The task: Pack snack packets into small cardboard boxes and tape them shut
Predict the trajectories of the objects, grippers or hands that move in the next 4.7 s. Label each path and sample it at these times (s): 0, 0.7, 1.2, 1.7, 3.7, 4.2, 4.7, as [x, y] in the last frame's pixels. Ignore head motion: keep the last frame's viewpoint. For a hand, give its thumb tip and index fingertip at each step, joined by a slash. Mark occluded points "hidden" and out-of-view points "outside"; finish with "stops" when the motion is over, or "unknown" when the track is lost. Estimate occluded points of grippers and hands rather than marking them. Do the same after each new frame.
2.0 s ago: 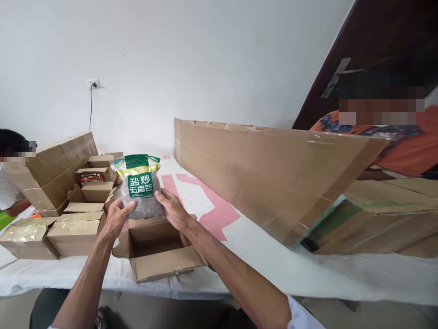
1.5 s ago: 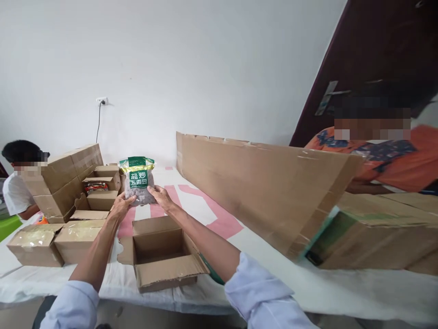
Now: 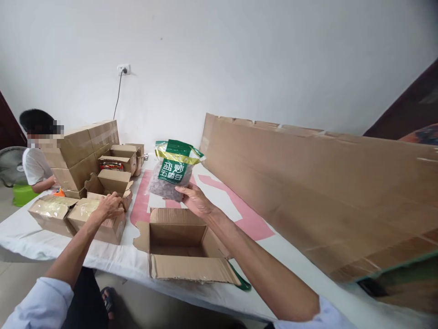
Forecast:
green and clear bean snack packets: [172, 170] [177, 158] [200, 160] [198, 163] [120, 181] [118, 168] [118, 168]
empty open cardboard box with tabbed flaps: [183, 247] [183, 247] [183, 247] [183, 247] [183, 247] [181, 213] [171, 206]
small open cardboard box: [109, 186] [118, 185] [119, 180] [124, 174] [127, 163] stops
taped cardboard box for red packet: [96, 220] [96, 220] [96, 220] [96, 220] [96, 220] [96, 220] [114, 227]
left hand: [121, 210]/[122, 208] [121, 199]/[123, 196] [117, 194]/[115, 190] [123, 185]/[121, 182] [117, 173]/[116, 171] [124, 184]/[119, 178] [128, 240]/[136, 226]
right hand: [174, 187]/[173, 181] [173, 175]/[176, 173] [194, 177]/[193, 171] [194, 180]/[195, 174] [199, 220]/[196, 211] [201, 206]/[211, 206] [190, 197]/[192, 197]

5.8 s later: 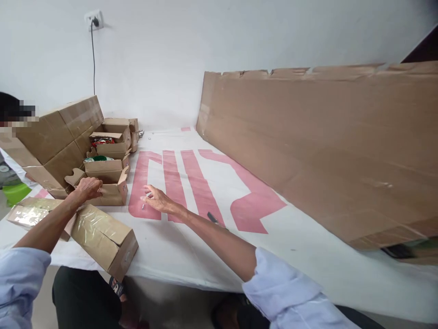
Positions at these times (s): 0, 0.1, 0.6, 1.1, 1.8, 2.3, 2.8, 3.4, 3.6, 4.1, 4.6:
taped cardboard box for red packet: [103, 239] [103, 239] [103, 239] [103, 239] [140, 233] [145, 236] [156, 240] [158, 243] [158, 242] [160, 246] [159, 246]
green utility knife: [214, 219] [214, 219] [214, 219] [214, 219] [214, 219] [214, 219] [214, 219] [225, 236] [233, 230] [162, 233] [157, 226]
left hand: [100, 194]/[99, 190] [102, 191]/[100, 187] [104, 187]/[101, 182] [91, 197]/[88, 187] [115, 221]/[111, 214] [118, 224]/[115, 219] [122, 232]/[120, 231] [122, 237]/[127, 228] [122, 240]/[128, 227] [124, 241]/[127, 230] [124, 242]/[126, 231]
right hand: [140, 199]/[141, 188] [144, 203]/[143, 192] [156, 212]/[153, 208] [145, 204]/[144, 208] [253, 213]/[254, 217] [192, 246]/[178, 227] [194, 243]/[188, 229] [227, 244]/[226, 238] [234, 234]/[228, 228] [169, 232]/[165, 235] [160, 227]/[157, 230]

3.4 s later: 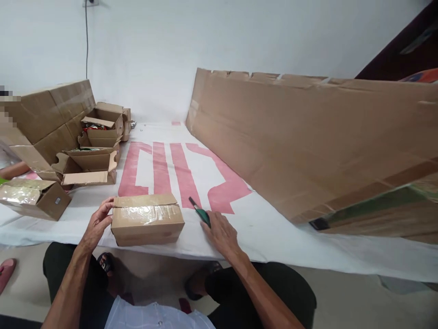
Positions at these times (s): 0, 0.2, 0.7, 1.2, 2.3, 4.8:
taped cardboard box for red packet: [146, 219] [147, 219] [149, 221] [148, 221] [148, 219] [138, 200]
green utility knife: [203, 215] [209, 208] [152, 206] [148, 201] [197, 193] [218, 210]
left hand: [115, 215]/[119, 208] [114, 217]/[120, 207] [117, 218]/[119, 209] [117, 218]/[118, 210] [117, 213]/[121, 204] [115, 200]/[117, 189]
right hand: [204, 221]/[204, 217] [209, 211]/[205, 208] [157, 205]/[153, 209] [150, 202]/[147, 206] [198, 190]/[202, 195] [170, 185]/[162, 179]

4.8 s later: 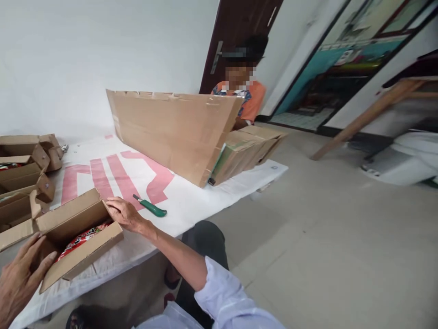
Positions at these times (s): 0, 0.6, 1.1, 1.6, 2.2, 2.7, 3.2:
empty open cardboard box with tabbed flaps: [15, 217] [15, 217] [15, 217] [15, 217] [15, 217] [42, 224] [58, 224]
taped cardboard box for red packet: [79, 239] [81, 241] [84, 242] [87, 244] [94, 250] [101, 253] [106, 252]
right hand: [108, 209]/[100, 206] [104, 226]/[104, 203] [104, 245]/[108, 204] [110, 248]/[112, 212] [109, 233]/[103, 227] [109, 244]/[123, 254] [118, 241]/[131, 254]

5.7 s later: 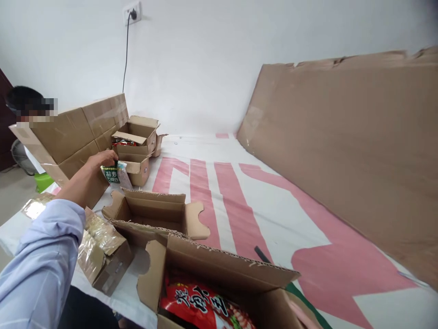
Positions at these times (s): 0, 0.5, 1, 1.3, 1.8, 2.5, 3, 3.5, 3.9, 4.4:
green and clear bean snack packets: [115, 175] [121, 177] [107, 170] stops
empty open cardboard box with tabbed flaps: [154, 216] [154, 216] [157, 213] [120, 189] [115, 193] [111, 193] stops
small cardboard box with shiny tape: [101, 251] [101, 251] [101, 251] [101, 251] [101, 251] [76, 244] [72, 248] stops
red snack packet: [204, 306] [204, 306] [204, 306] [204, 306] [204, 306] [204, 306] [204, 306] [204, 306] [183, 306] [217, 306]
left hand: [112, 166]/[116, 166] [119, 165]/[124, 160] [129, 219]/[136, 218] [102, 189]/[108, 190] [102, 207]/[108, 192] [104, 246]/[114, 226] [168, 308]/[168, 269] [175, 325]/[163, 271] outside/[162, 259] [177, 310]/[161, 245]

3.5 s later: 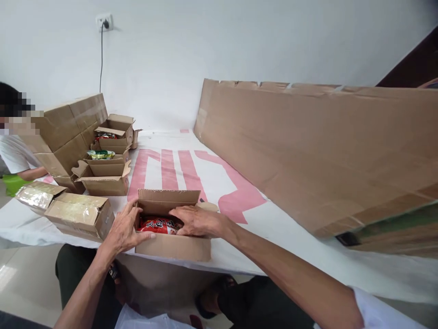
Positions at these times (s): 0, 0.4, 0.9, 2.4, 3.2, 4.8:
red snack packet: [159, 225] [158, 226] [170, 203] [167, 189] [167, 188] [153, 140]
left hand: [154, 233]/[146, 212] [158, 238]/[145, 204] [154, 227]/[144, 198] [155, 189]/[151, 194] [155, 190]/[152, 192] [145, 148]/[143, 148]
right hand: [176, 234]/[170, 221] [177, 229]/[174, 228] [179, 201]/[184, 211] [177, 187]/[169, 188] [178, 186]/[168, 188] [168, 142]/[164, 151]

